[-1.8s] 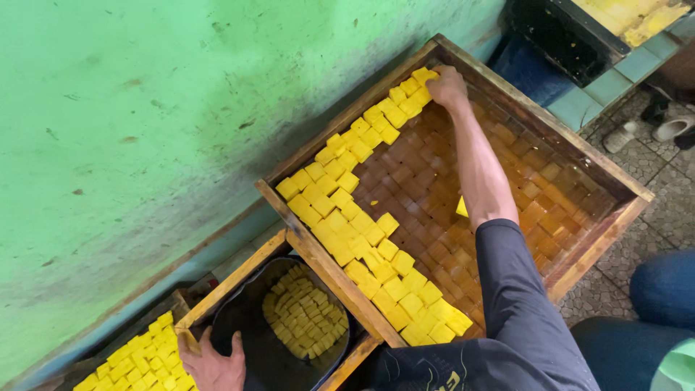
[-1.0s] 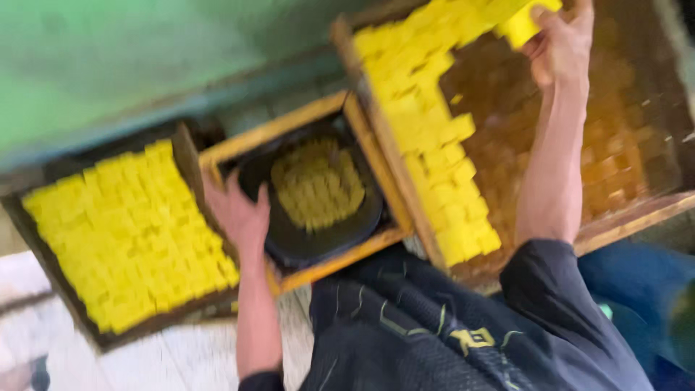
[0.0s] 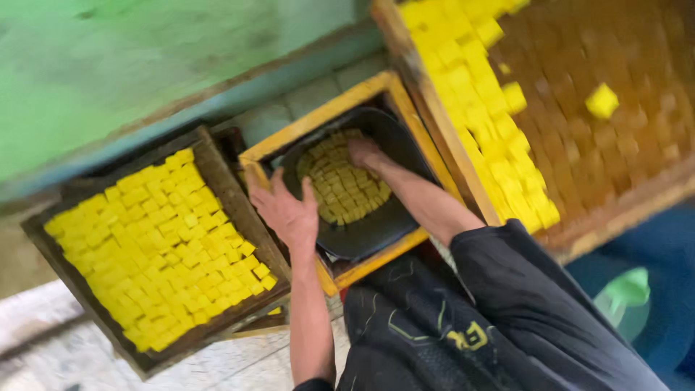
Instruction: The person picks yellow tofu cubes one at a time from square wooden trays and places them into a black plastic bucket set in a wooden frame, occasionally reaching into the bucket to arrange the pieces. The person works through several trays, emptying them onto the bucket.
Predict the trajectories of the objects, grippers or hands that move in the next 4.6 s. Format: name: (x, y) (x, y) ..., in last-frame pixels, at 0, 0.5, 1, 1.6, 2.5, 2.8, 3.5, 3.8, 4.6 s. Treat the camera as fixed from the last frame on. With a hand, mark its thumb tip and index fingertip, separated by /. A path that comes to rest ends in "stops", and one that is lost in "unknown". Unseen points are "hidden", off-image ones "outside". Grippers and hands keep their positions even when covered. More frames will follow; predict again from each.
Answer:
light green plastic water dipper: (628, 291) (628, 291) (628, 291) (628, 291) (624, 330) (667, 357) (616, 273) (373, 176) (451, 120)
left hand: (307, 180)/(278, 169) (379, 211)/(365, 193) (492, 295)/(491, 283) (509, 291)/(501, 282) (547, 299)/(534, 292) (498, 311)/(484, 304) (330, 172)/(326, 159) (308, 139)/(307, 138) (341, 169)/(333, 168)
right hand: (344, 154)/(343, 130) (618, 265)/(633, 244) (447, 383)/(440, 379) (612, 345)/(610, 347) (600, 323)/(583, 332) (636, 347)/(616, 351) (573, 277)/(562, 286) (386, 196)/(391, 198) (435, 189)/(448, 146)

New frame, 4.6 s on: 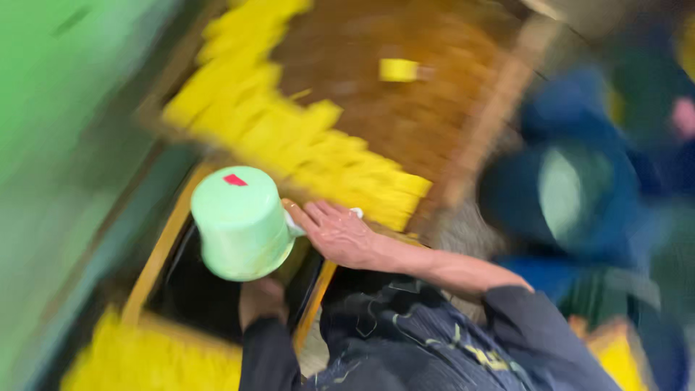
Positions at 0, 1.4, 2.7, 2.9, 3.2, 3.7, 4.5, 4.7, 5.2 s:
light green plastic water dipper: (241, 223) (600, 198) stops
handful of yellow tofu cubes: hidden outside outside outside (244, 116) (216, 150) (132, 224) (157, 275) (231, 292)
left hand: (264, 234)/(259, 236) (266, 208)/(257, 206) (218, 166)/(209, 154) (219, 88)/(197, 72) (220, 112)/(239, 100) (192, 153)/(208, 133) (117, 223)/(139, 172) (134, 266)/(150, 213) outside
right hand: (318, 233)/(298, 198) (465, 75)/(469, 60) outside outside outside outside (189, 235)/(135, 195) (184, 280)/(142, 244) (205, 284)/(227, 293)

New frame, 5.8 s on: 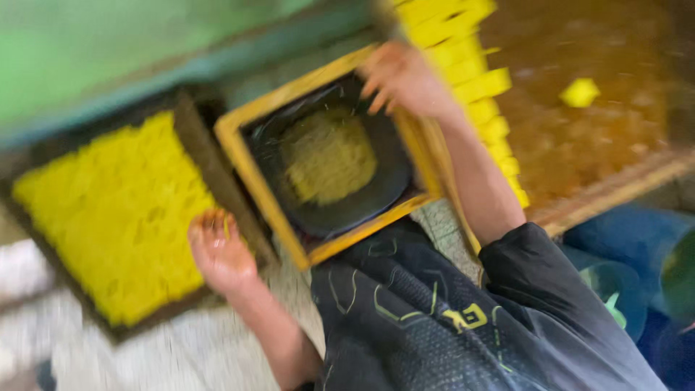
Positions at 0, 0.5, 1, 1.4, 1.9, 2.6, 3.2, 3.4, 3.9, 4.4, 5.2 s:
handful of yellow tofu cubes: hidden outside outside outside (386, 68) (311, 115) (290, 147) (292, 149) hidden hidden hidden
left hand: (194, 235)/(199, 221) (272, 163)/(273, 154) (334, 115)/(335, 107) (426, 1)/outside (363, 57)/(386, 45) (269, 116)/(307, 84) (220, 224)/(215, 208) (256, 227)/(240, 216) (304, 211)/(259, 201) stops
right hand: (381, 68)/(380, 68) outside outside outside outside (325, 125)/(331, 74) (276, 136)/(274, 133) (275, 136)/(278, 133) (324, 215)/(310, 203) (298, 175)/(293, 160) (276, 158)/(274, 148)

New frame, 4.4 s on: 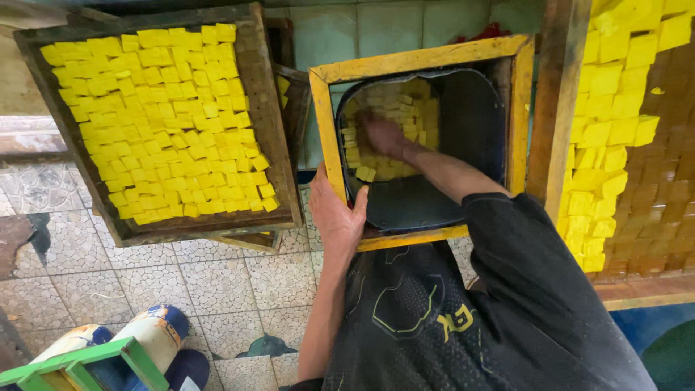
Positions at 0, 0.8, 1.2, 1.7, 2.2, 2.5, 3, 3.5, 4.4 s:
handful of yellow tofu cubes: hidden hidden hidden outside outside outside outside (520, 37) (580, 151)
left hand: (365, 190)/(322, 163) (365, 190)/(322, 160) (362, 190)/(320, 161) (385, 158)/(345, 123) (605, 33)/outside (624, 8)/outside outside (505, 6)/outside (481, 73)/(559, 0)
right hand: (355, 139)/(354, 121) (339, 114)/(339, 101) (344, 123)/(342, 114) outside outside outside (644, 16)/outside outside (489, 204)/(629, 126)

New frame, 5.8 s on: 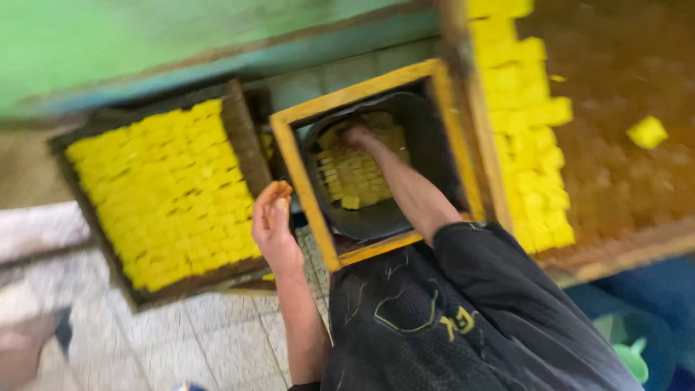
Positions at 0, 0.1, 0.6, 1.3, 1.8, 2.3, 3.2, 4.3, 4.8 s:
handful of yellow tofu cubes: (557, 111) (557, 111) (553, 106) (483, 119) (431, 138) (408, 119) (369, 129) hidden hidden
left hand: (282, 201)/(277, 187) (297, 180)/(293, 166) (449, 150)/(451, 134) (461, 116)/(460, 97) (416, 119)/(433, 117) (388, 104)/(407, 96) (309, 182)/(308, 163) (363, 158)/(365, 145) (428, 62)/(429, 53)
right hand: (334, 138)/(333, 133) (359, 141)/(352, 132) (539, 112)/(551, 106) (485, 121)/(501, 93) (525, 42)/(547, 34) (477, 53)/(507, 26) (363, 108)/(365, 107) outside (456, 7)/outside

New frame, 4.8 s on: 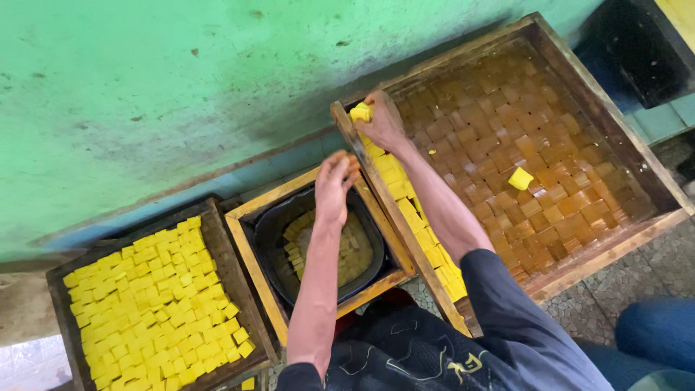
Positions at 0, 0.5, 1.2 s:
handful of yellow tofu cubes: (361, 112) (350, 205) (332, 209)
handful of yellow tofu cubes: hidden (356, 118) (370, 141)
left hand: (339, 162)/(340, 156) (332, 194)/(346, 183) (305, 206)/(327, 197)
right hand: (353, 126)/(364, 103) (353, 117)/(358, 101) (368, 144)/(365, 128)

